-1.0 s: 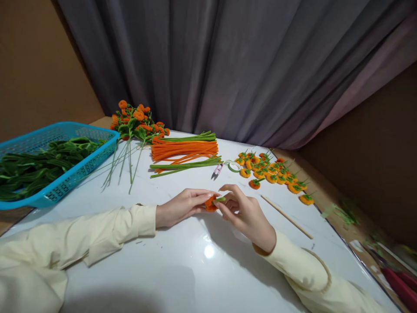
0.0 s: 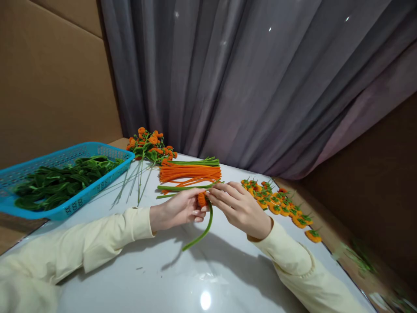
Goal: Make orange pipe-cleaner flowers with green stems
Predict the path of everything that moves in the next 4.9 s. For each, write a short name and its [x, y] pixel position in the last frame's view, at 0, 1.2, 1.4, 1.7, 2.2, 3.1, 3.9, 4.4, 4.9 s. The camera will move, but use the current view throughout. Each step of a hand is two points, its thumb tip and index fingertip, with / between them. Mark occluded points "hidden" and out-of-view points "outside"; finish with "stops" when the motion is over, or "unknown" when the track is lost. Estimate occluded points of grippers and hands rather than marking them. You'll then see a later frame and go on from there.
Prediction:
orange pipe-cleaner flower with green stem: [203, 201] [201, 218] [201, 220] [200, 222] [202, 221] [204, 219] [208, 212] stops
left hand: [206, 188]/[206, 199] [208, 208]/[202, 226] [208, 208]/[202, 230] [208, 212]/[200, 226] [204, 207]/[201, 227] [208, 215]/[206, 225] [213, 204]/[211, 221] [211, 204]/[215, 215] [207, 208]/[217, 209]
right hand: [217, 202]/[208, 197] [204, 226]/[208, 231] [202, 228]/[206, 230] [208, 224]/[207, 230] [202, 220]/[204, 232] [209, 221]/[206, 229] [206, 213]/[209, 225] [208, 214]/[209, 229] [207, 217]/[205, 226]

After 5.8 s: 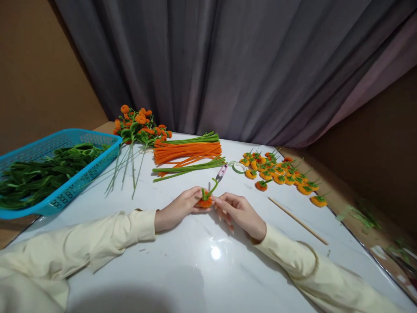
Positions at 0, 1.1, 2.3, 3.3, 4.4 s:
orange pipe-cleaner flower with green stem: [205, 201] [209, 210] [212, 209] [211, 214] [207, 208]
left hand: [211, 191]/[209, 197] [214, 201]/[220, 205] [210, 203]/[218, 200] [216, 206]/[220, 210] [212, 197]/[214, 211]
right hand: [214, 199]/[217, 208] [216, 210]/[211, 210] [220, 211]/[219, 205] [215, 215]/[217, 210] [227, 211]/[217, 212]

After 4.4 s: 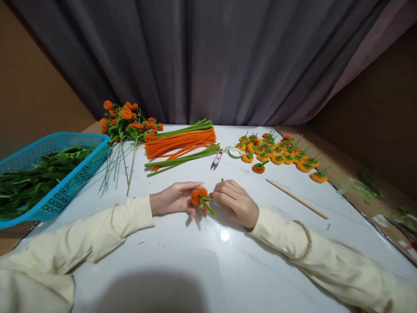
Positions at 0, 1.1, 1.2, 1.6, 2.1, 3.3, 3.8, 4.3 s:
orange pipe-cleaner flower with green stem: [200, 197] [208, 192] [210, 190] [206, 184] [202, 184] [200, 185] [202, 181] [211, 185]
left hand: [203, 185]/[207, 199] [210, 191]/[209, 188] [213, 198]/[209, 189] [207, 190]/[209, 180] [205, 186]/[207, 179] [203, 180]/[207, 182] [202, 182]/[212, 186] [214, 184]/[220, 192]
right hand: [221, 198]/[210, 200] [215, 194]/[211, 192] [215, 195]/[211, 189] [213, 193]/[208, 180] [205, 191]/[206, 189] [207, 156]/[219, 160] [266, 7]/[236, 68] [221, 163]/[231, 184]

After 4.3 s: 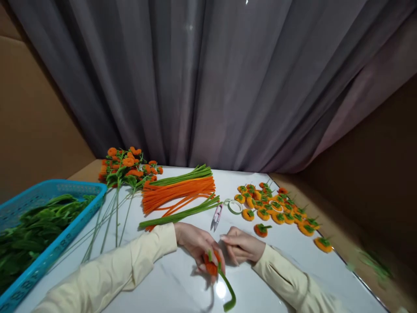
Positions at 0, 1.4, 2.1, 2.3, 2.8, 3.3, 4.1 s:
orange pipe-cleaner flower with green stem: [211, 263] [213, 234] [214, 233] [214, 233] [217, 234] [220, 243] [220, 244]
left hand: [214, 264]/[221, 273] [210, 234]/[219, 230] [216, 236]/[213, 229] [213, 227]/[213, 228] [216, 238]/[217, 233] [217, 237]/[221, 239] [219, 241]/[218, 239]
right hand: [221, 234]/[232, 261] [218, 238]/[221, 247] [220, 230]/[215, 232] [220, 229]/[218, 232] [225, 239]/[220, 234] [227, 247]/[222, 244] [226, 249]/[222, 247]

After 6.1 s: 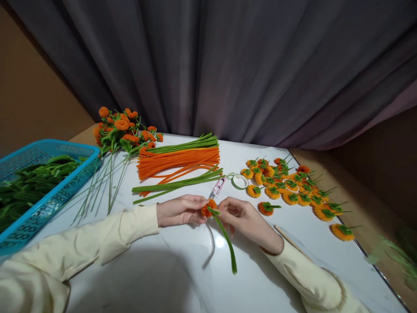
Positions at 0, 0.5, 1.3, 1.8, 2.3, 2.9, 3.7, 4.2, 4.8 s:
orange pipe-cleaner flower with green stem: [209, 210] [208, 214] [213, 209] [216, 216] [215, 216] [214, 211] [213, 205] [213, 212] [216, 209]
left hand: [209, 203]/[210, 207] [212, 205]/[212, 215] [213, 206]/[215, 207] [215, 215]/[213, 217] [214, 216]/[212, 217] [213, 210]/[211, 213] [212, 205]/[211, 208] [216, 212]/[212, 216] [213, 209]/[213, 213]
right hand: [214, 214]/[220, 216] [219, 213]/[210, 213] [215, 213]/[216, 220] [219, 223]/[219, 232] [214, 219]/[226, 224] [209, 221]/[215, 223] [215, 209]/[207, 215] [211, 222]/[215, 232] [218, 213]/[212, 224]

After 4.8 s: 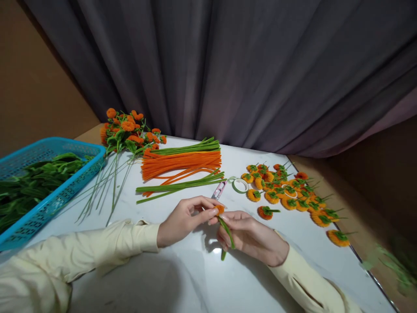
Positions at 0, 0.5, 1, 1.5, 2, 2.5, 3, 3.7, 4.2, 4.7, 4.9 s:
orange pipe-cleaner flower with green stem: [219, 210] [223, 219] [222, 220] [217, 216] [221, 219] [216, 209] [208, 210] [211, 214] [212, 217] [219, 207] [225, 216]
left hand: [217, 210]/[216, 215] [219, 219]/[219, 224] [220, 220]/[220, 224] [216, 218]/[217, 224] [219, 221]/[221, 224] [218, 204]/[216, 211] [216, 199]/[213, 208] [221, 206]/[217, 212] [222, 206]/[220, 218] [223, 218]/[220, 210] [219, 223]/[226, 221]
right hand: [222, 215]/[216, 225] [226, 227]/[224, 240] [221, 228]/[221, 251] [216, 219]/[213, 235] [218, 224]/[213, 238] [223, 212]/[223, 220] [226, 224]/[210, 215] [220, 221]/[212, 216] [220, 216]/[221, 228] [235, 211]/[234, 217] [230, 222]/[229, 244]

